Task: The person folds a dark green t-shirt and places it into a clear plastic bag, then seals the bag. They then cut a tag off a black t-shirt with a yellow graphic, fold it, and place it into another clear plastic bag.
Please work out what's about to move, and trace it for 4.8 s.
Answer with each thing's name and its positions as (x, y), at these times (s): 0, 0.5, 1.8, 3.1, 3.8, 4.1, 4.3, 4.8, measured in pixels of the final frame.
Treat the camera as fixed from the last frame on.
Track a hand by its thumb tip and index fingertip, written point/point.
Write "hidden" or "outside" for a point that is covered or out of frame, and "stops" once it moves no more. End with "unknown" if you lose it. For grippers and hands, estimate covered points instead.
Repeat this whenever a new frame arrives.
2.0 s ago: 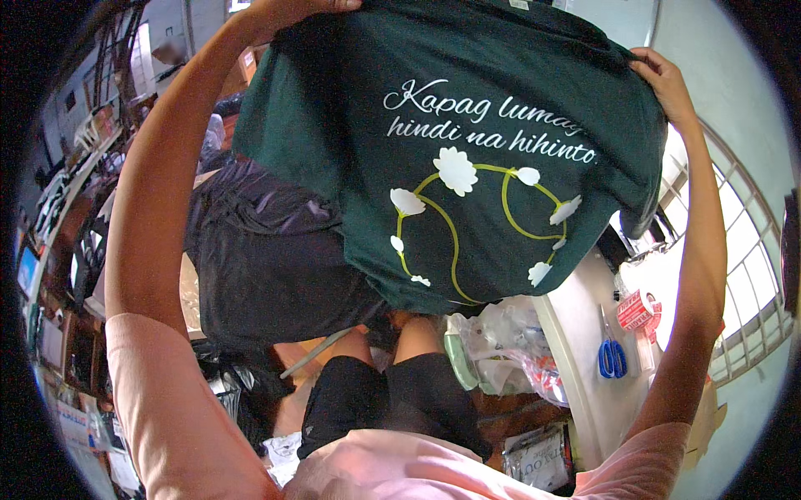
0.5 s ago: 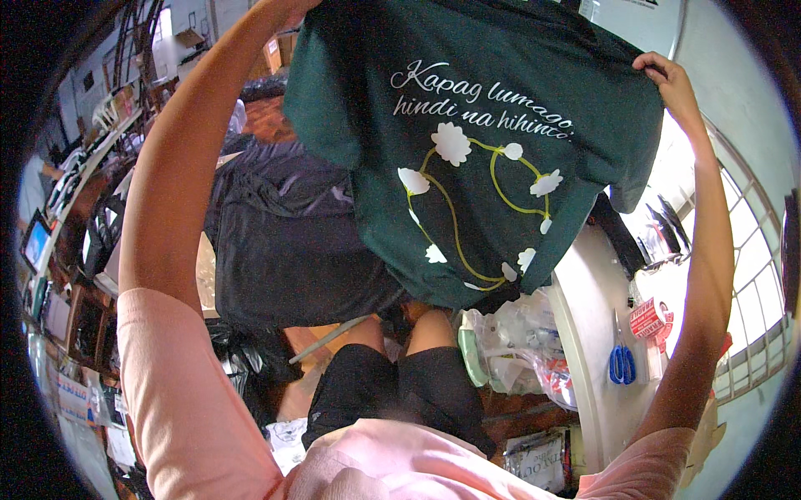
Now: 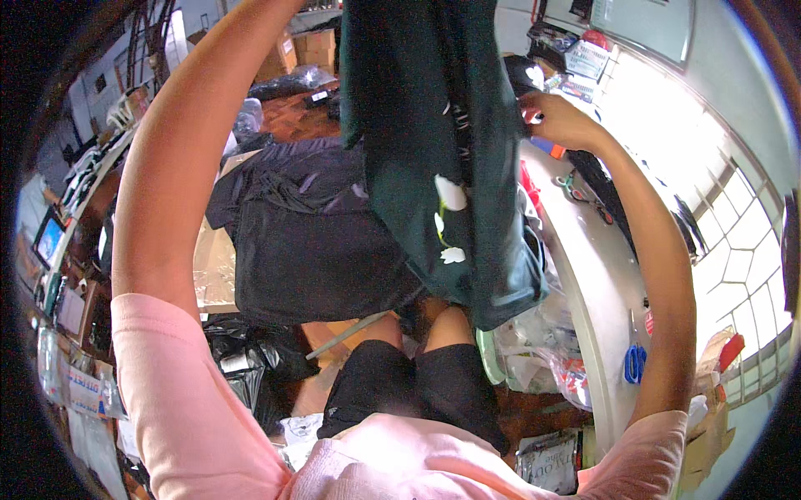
dark green t-shirt: (441, 156) (415, 145) (380, 182) (353, 233) (315, 106) (335, 209) (335, 220) (349, 226)
left hand: outside outside (103, 204)/(105, 186) (113, 188)/(126, 176) (136, 136)/(139, 133) (181, 260)/(178, 249) (177, 292)/(174, 279) (182, 294)/(179, 293)
right hand: (530, 128)/(514, 106) (528, 131)/(549, 130) unknown

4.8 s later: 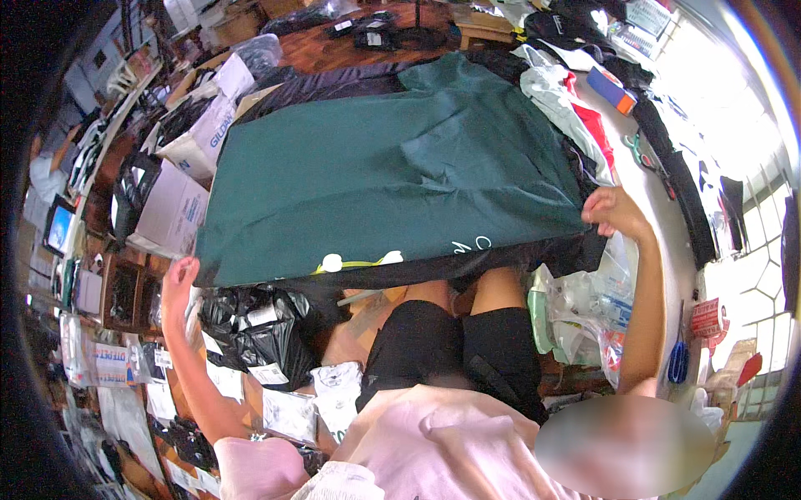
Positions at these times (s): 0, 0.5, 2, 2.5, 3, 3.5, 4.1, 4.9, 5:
dark green t-shirt: (398, 175) (368, 177) (407, 180) (402, 175) (415, 172) (378, 174) (388, 182) (377, 180) (386, 172)
left hand: (198, 262)/(195, 260) (189, 214)/(185, 220) (451, 166)/(456, 147) (445, 205)/(423, 173) (509, 170)/(494, 158) (339, 136)/(322, 127) (238, 135)/(242, 126) (208, 126)/(207, 124) (196, 133)/(199, 130)
right hand: (585, 208)/(591, 208) (517, 140)/(528, 142) (536, 150)/(536, 141) (523, 161)/(530, 166) (568, 221)/(577, 218) (503, 104)/(501, 102) (487, 87)/(493, 80) (493, 60)/(498, 52) (515, 58)/(516, 52)

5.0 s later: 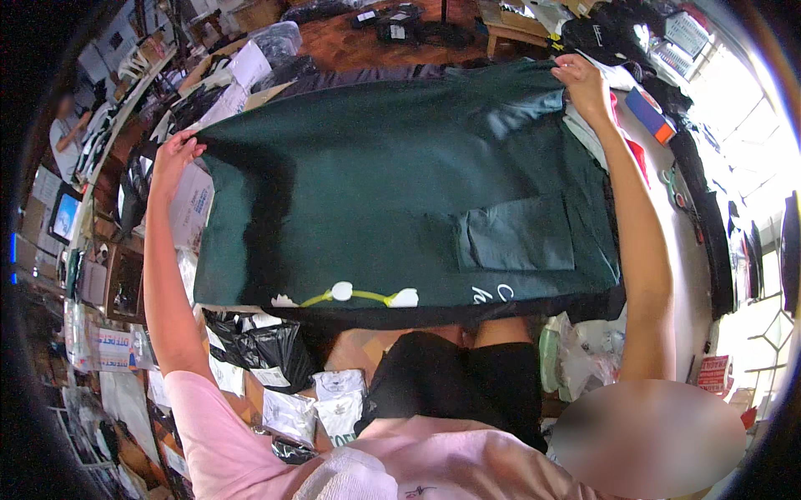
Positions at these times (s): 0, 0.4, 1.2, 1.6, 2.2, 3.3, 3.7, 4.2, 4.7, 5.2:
dark green t-shirt: (400, 194) (397, 231) (392, 248) (405, 231) (405, 227) (397, 232) (379, 235) (372, 237) (368, 243) (422, 240)
left hand: (194, 140)/(198, 136) (188, 238)/(190, 226) (198, 272)/(211, 260) (241, 195)/(234, 194) (338, 198)/(331, 204) (475, 202)/(455, 188) (311, 209)/(287, 186) (215, 249)/(201, 261) (198, 254)/(197, 248) (292, 237)/(279, 214)
right hand: (551, 71)/(552, 64) (603, 163)/(605, 159) (603, 249)/(600, 245) (588, 158)/(601, 169) (586, 196)/(597, 216) (565, 191)/(579, 188) (531, 213)/(548, 180) (529, 212)/(545, 178) (529, 210)/(544, 180) (353, 219)/(384, 191)

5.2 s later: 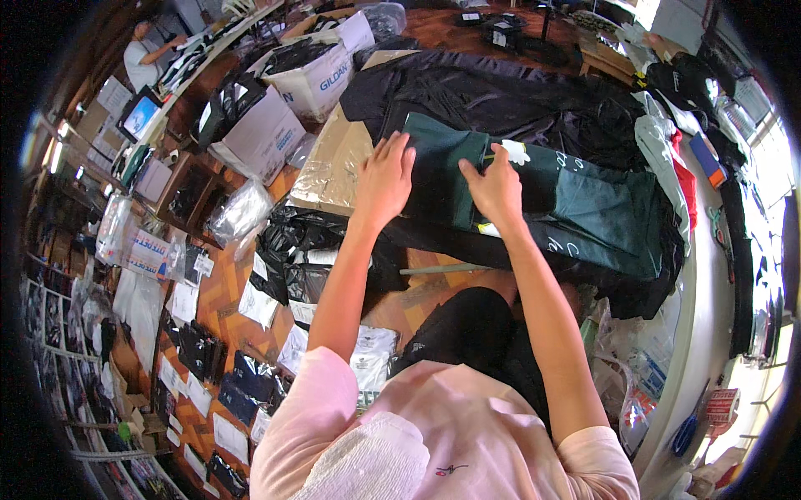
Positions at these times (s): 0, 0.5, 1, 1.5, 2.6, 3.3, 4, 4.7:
left hand: (416, 156)/(407, 136) (420, 124)/(405, 116) (416, 155)/(387, 142) (401, 145)/(376, 143) (449, 208)/(442, 189) (432, 116)/(425, 128) (428, 213)/(417, 165) (420, 128)/(413, 126)
right hand: (469, 160)/(496, 149) (477, 155)/(492, 148) (454, 171)/(475, 144) (453, 160)/(476, 137) (492, 158)/(500, 143) (495, 174)/(512, 158) (469, 176)/(492, 148) (500, 153)/(516, 152)

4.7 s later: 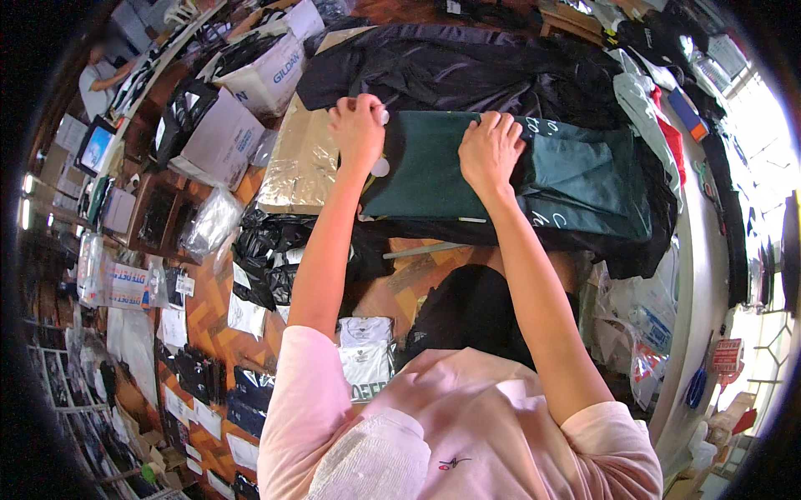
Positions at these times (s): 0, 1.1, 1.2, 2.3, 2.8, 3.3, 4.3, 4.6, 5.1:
dark green t-shirt: (501, 171) (566, 166) (561, 172) (602, 62) (552, 166) stops
left hand: (381, 110)/(373, 110) (533, 183)/(512, 117) (530, 194)/(511, 128) (505, 50)/(514, 26) (475, 215)/(487, 215) (518, 150)/(488, 113) (511, 144)/(471, 103) (503, 150)/(488, 120) (476, 143)/(468, 119)
right hand: (472, 126)/(489, 123) (616, 155)/(603, 156) (616, 165)/(605, 167) (657, 115)/(660, 95) (612, 225)/(611, 214) (583, 122)/(595, 127) (726, 210)/(749, 204) unknown

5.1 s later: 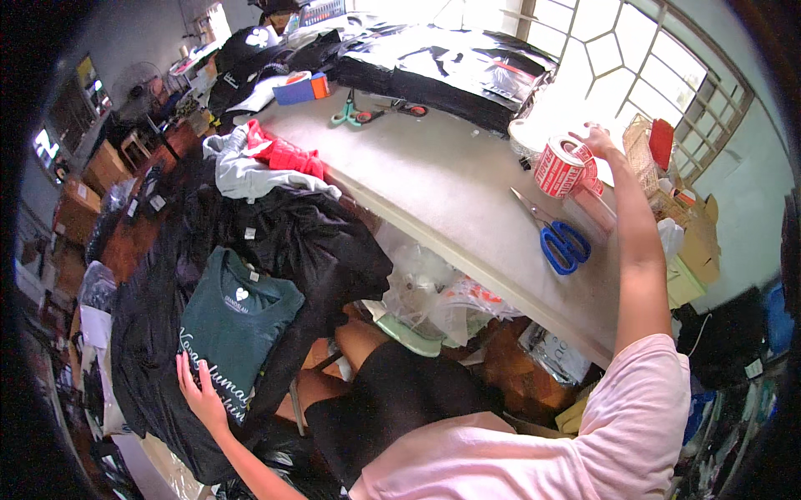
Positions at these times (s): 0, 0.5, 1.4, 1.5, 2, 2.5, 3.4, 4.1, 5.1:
dark green t-shirt: (235, 331) (235, 331) (235, 331) (235, 331) (235, 331) (235, 331) (235, 331) (235, 331) (304, 304)
clear plastic bag: hidden hidden (572, 92) (522, 52) (120, 270) (146, 370) (159, 368) (159, 372) (178, 362)
left hand: (200, 365)/(184, 352) (195, 371)/(182, 361) (204, 361)/(188, 352) (202, 366)/(185, 358) (176, 391)/(146, 401) (188, 365)/(165, 371) (191, 395)/(162, 410) (199, 372)/(195, 375) (250, 337)/(247, 341)
right hand: (568, 137)/(588, 124) (549, 143)/(561, 135) (597, 48)/(597, 46) (546, 41)/(541, 23) (158, 322)/(154, 316) (152, 342)/(152, 334) (271, 287)/(280, 289) (281, 313)/(282, 312) (323, 304)/(324, 281)

